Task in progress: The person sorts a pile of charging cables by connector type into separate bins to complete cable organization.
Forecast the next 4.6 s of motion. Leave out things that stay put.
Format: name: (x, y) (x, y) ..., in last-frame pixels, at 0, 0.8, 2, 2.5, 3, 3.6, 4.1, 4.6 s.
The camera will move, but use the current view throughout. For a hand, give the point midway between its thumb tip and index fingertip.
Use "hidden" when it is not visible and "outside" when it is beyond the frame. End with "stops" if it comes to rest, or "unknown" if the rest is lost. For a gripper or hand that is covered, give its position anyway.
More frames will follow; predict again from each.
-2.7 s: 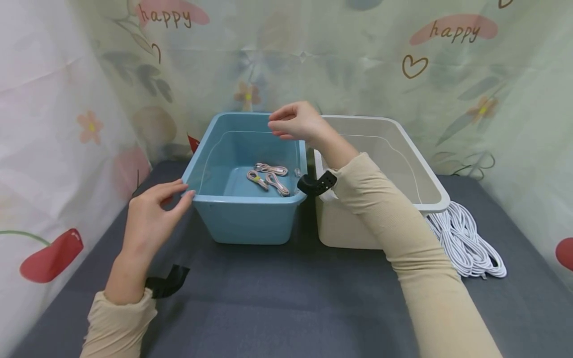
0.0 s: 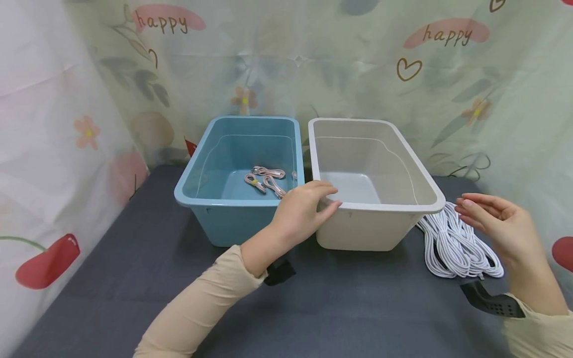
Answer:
small white coiled cable: (454, 235) (454, 235) (453, 233) (452, 231) (452, 228) (450, 214) (456, 203) (462, 188)

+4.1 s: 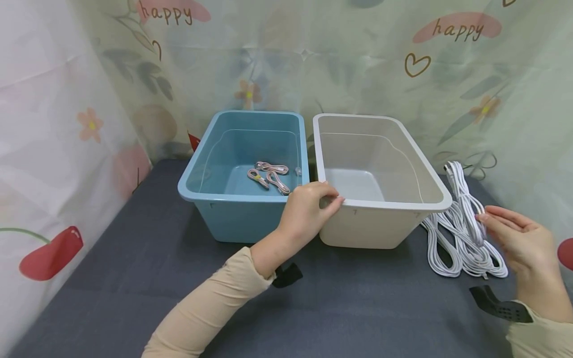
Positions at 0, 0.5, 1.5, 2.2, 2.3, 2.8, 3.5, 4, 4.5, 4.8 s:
small white coiled cable: (466, 203) (473, 187) (451, 144) (421, 123) (416, 121) (397, 118) (392, 130) (392, 132) (394, 135) (394, 138)
right hand: (473, 210) (484, 197) (465, 155) (434, 131) (427, 127) (405, 120) (396, 128) (396, 131) stops

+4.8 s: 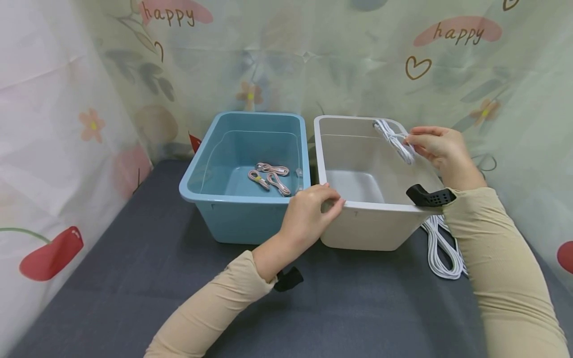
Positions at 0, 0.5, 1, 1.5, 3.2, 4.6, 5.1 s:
small white coiled cable: (395, 140) (368, 187) stops
right hand: (401, 135) (400, 132) (412, 138) (438, 161) (435, 238) unknown

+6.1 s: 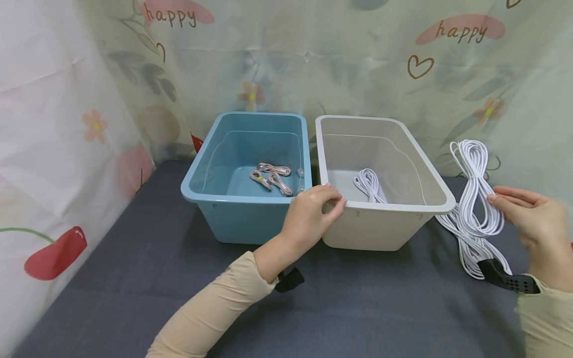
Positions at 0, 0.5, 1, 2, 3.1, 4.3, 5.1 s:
large white coiled cable: (476, 187) (482, 172) (478, 159) (448, 128) (394, 125) (376, 137) (371, 145)
right hand: (482, 193) (492, 180) (488, 167) (454, 135) (400, 128) (381, 136) (375, 142)

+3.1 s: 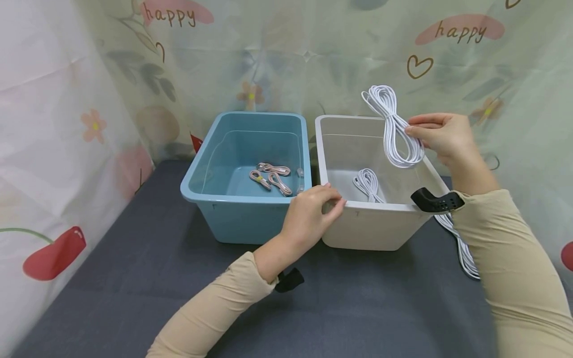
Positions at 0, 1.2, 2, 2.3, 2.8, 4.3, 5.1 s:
large white coiled cable: (394, 125) (375, 137) (371, 144) (368, 146) (359, 187) stops
right hand: (399, 128) (381, 136) (375, 142) (371, 144) (374, 143) (418, 162) (460, 187)

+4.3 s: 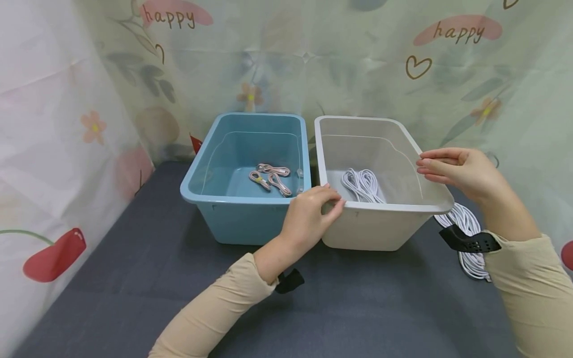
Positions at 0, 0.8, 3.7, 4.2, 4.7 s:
long white coiled cable: (468, 239) (468, 239) hidden (468, 213) (472, 201)
right hand: (417, 162) (459, 187) unknown

